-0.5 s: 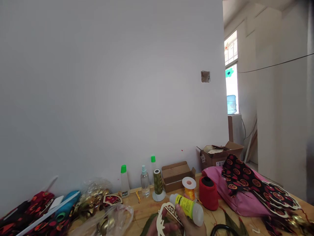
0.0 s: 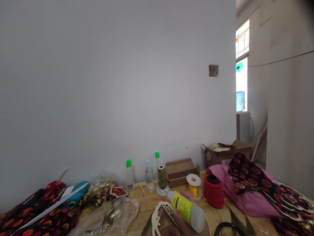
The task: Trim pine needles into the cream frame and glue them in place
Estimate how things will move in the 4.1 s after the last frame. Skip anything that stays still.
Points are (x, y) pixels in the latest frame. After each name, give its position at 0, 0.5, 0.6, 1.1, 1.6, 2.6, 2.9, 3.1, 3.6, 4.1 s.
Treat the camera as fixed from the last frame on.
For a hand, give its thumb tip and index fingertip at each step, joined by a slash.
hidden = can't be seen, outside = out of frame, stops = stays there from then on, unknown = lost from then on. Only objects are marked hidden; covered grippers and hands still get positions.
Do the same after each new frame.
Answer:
cream cut-out wooden frame: hidden hidden (153, 212) (153, 215) (166, 231) (170, 234) (170, 234) (169, 234) (169, 234) (163, 230)
white glue bottle with yellow label: (186, 209) (200, 194) (196, 193) (195, 193) (201, 201) (195, 206) (194, 205) stops
right hand: (174, 208)/(181, 191) (193, 191)/(193, 192) (196, 189)/(191, 189) (191, 192)/(190, 184) (189, 203)/(192, 207) (184, 210)/(183, 198) (185, 209)/(183, 199) (184, 209)/(183, 204) (186, 205)/(183, 195) (184, 205)/(184, 195)

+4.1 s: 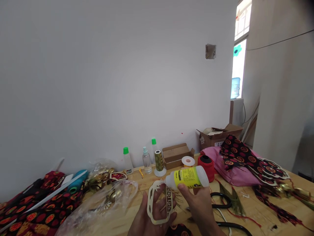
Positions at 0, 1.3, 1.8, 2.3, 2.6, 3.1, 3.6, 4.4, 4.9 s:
white glue bottle with yellow label: (187, 178) (187, 180) (187, 181) (187, 181) (187, 180) (187, 178) (185, 183) (193, 177) (188, 171)
left hand: (147, 191)/(164, 186) (155, 193)/(167, 188) (155, 192)/(167, 187) (153, 192)/(166, 187) (153, 191)/(165, 187) (155, 192)/(167, 188) (155, 192)/(166, 188) (147, 194)/(158, 182) (149, 194)/(161, 184)
right hand: (178, 181)/(178, 173) (177, 185)/(178, 181) (178, 185)/(178, 179) (176, 186)/(177, 175) (178, 184)/(177, 177) (178, 183)/(178, 177) (177, 187)/(177, 180) (184, 179)/(184, 175) (189, 167)/(185, 165)

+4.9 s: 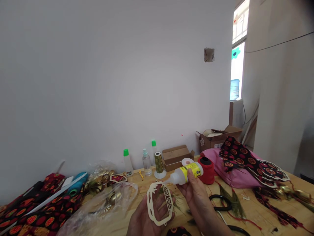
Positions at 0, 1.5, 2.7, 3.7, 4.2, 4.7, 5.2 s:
white glue bottle with yellow label: (187, 173) (185, 177) (187, 185) (188, 174) (183, 184) (180, 194) (180, 194)
left hand: (149, 196)/(160, 186) (150, 196)/(160, 186) (152, 197)/(162, 187) (150, 190)/(162, 188) (155, 192)/(168, 193) (153, 192)/(164, 192) (153, 192)/(164, 192)
right hand: (188, 169)/(184, 167) (177, 179)/(178, 173) (175, 190)/(178, 178) (178, 177)/(183, 176) (173, 189)/(177, 180) (167, 202)/(170, 185) (167, 201)/(170, 185)

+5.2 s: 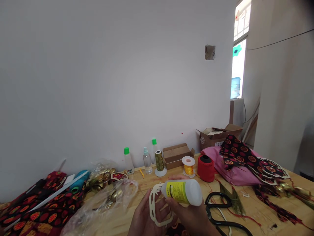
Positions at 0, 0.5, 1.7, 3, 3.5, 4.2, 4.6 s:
white glue bottle with yellow label: (181, 191) (181, 192) (181, 197) (179, 205) (178, 209) (179, 198) (178, 198)
right hand: (168, 198)/(171, 182) (168, 200)/(171, 183) (169, 205)/(172, 184) (168, 217)/(170, 189) (166, 224)/(169, 193) (167, 211)/(173, 187) (166, 213)/(173, 187)

